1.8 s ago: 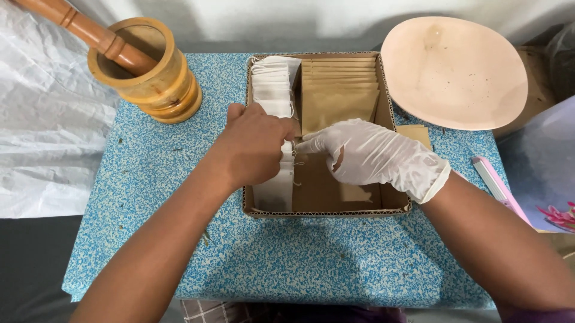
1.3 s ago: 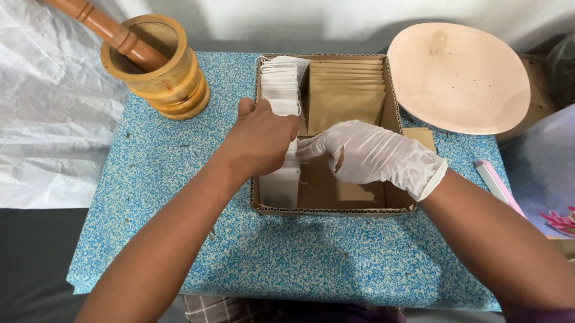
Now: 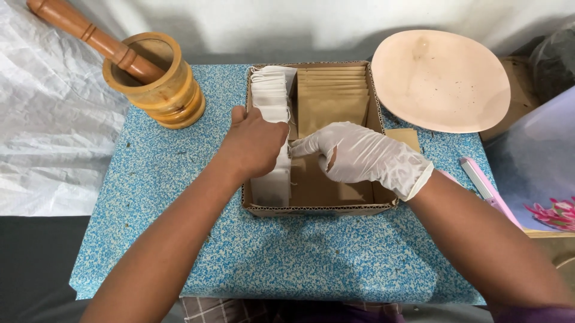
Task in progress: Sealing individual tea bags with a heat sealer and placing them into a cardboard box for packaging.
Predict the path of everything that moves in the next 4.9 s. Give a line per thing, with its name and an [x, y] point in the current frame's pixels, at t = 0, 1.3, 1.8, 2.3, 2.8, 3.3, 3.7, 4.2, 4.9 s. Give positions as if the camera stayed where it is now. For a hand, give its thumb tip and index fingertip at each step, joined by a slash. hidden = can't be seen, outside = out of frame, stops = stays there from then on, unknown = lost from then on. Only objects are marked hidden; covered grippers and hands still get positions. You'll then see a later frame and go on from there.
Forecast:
pink heat sealer: [487, 192] [487, 192] [487, 192] [478, 195] [468, 197] [486, 183] [402, 99] [369, 86] [363, 99]
white tea bag: hidden [329, 124] [327, 122] [342, 119] [342, 119] [342, 119] [342, 119] [342, 119] [329, 117]
left hand: [266, 147]/[274, 150] [327, 117]/[333, 97] [319, 122]/[320, 107] [380, 127]/[382, 102] [473, 220]/[489, 174] [471, 194]/[508, 155] [372, 130]/[388, 78] [314, 117]/[314, 101] [315, 105]/[309, 107]
right hand: [320, 157]/[283, 155] [345, 114]/[331, 82] [348, 111]/[334, 82] [398, 114]/[392, 93] [477, 204]/[496, 170] [487, 194]/[517, 162] [403, 119]/[415, 78] [379, 96]/[368, 66] [365, 112]/[355, 84]

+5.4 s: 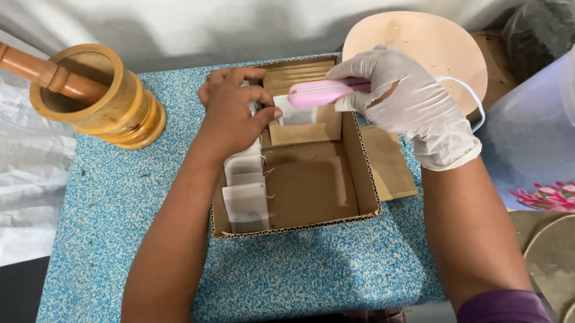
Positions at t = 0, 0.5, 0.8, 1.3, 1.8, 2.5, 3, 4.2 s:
pink heat sealer: [336, 91] [320, 98] [314, 97] [314, 98] [313, 98] [312, 99] [310, 97] [307, 104]
white tea bag: [296, 110] [294, 117] [294, 118] [294, 119] [293, 120] [292, 121] [287, 122] [286, 131]
left hand: [282, 112]/[275, 112] [282, 111]/[276, 115] [282, 110]/[277, 110] [285, 110]/[281, 110] [283, 113]/[278, 112] [290, 113]/[283, 100] [286, 109]/[277, 98] [283, 110]/[282, 106]
right hand: [339, 106]/[328, 93] [320, 116]/[309, 93] [312, 116]/[304, 88] [309, 117]/[302, 89] [311, 114]/[303, 86] [321, 108]/[303, 90] [297, 107]/[295, 73] [292, 112]/[311, 105]

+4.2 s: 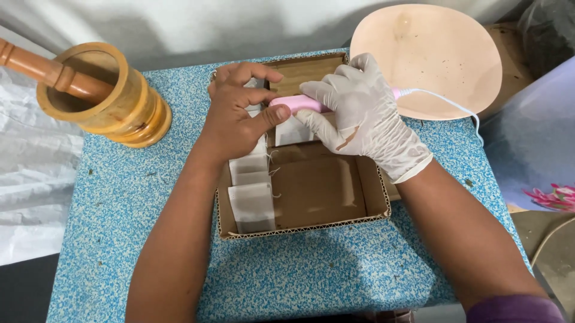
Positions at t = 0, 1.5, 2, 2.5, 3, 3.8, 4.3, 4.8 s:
left hand: [290, 109]/[289, 104] [296, 131]/[287, 113] [296, 133]/[288, 117] [295, 134]/[292, 115] [297, 136]/[292, 121] stops
right hand: [299, 110]/[318, 104] [300, 123]/[302, 97] [296, 119]/[308, 103] [298, 123]/[301, 83] [299, 123]/[304, 72] [300, 126]/[301, 77] [299, 124]/[305, 84] [299, 126]/[303, 86]

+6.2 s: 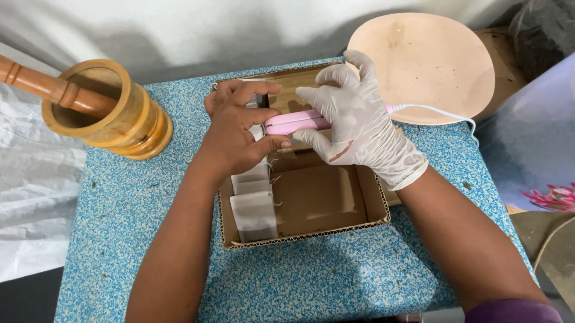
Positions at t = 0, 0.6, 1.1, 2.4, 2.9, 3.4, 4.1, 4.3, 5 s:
right hand: [296, 135]/[301, 95] [297, 132]/[300, 96] [295, 127]/[300, 94] [293, 124]/[296, 94] [295, 120]/[297, 94] [293, 125]/[297, 94] [292, 128]/[298, 95] [294, 128]/[296, 92] [302, 129]/[299, 99]

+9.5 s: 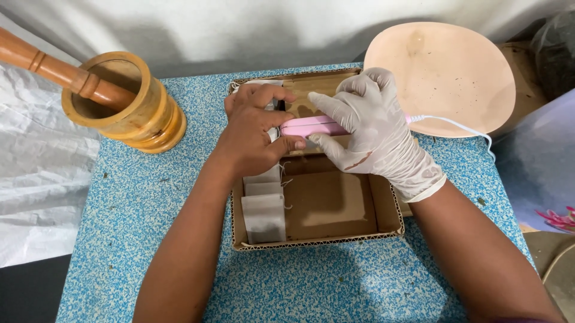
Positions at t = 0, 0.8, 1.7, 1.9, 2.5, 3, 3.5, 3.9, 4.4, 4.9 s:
pink heat sealer: [330, 126] [330, 125] [329, 126] [328, 126] [328, 126] [328, 119] [333, 111] [374, 120] [493, 135] [484, 171]
left hand: [306, 144]/[302, 132] [306, 142]/[303, 130] [305, 145]/[299, 130] [307, 145]/[299, 126] [307, 146]/[301, 123] [308, 141]/[299, 97] [301, 130]/[300, 84] [338, 140]/[340, 86] [451, 143]/[494, 94] [457, 172]/[473, 156]
right hand: [315, 131]/[314, 97] [313, 131]/[316, 95] [316, 132]/[317, 97] [316, 132]/[317, 97] [319, 133]/[317, 97] [324, 131]/[321, 88] [333, 127]/[331, 74] [360, 139]/[375, 88] [474, 159]/[510, 113] [459, 186]/[485, 150]

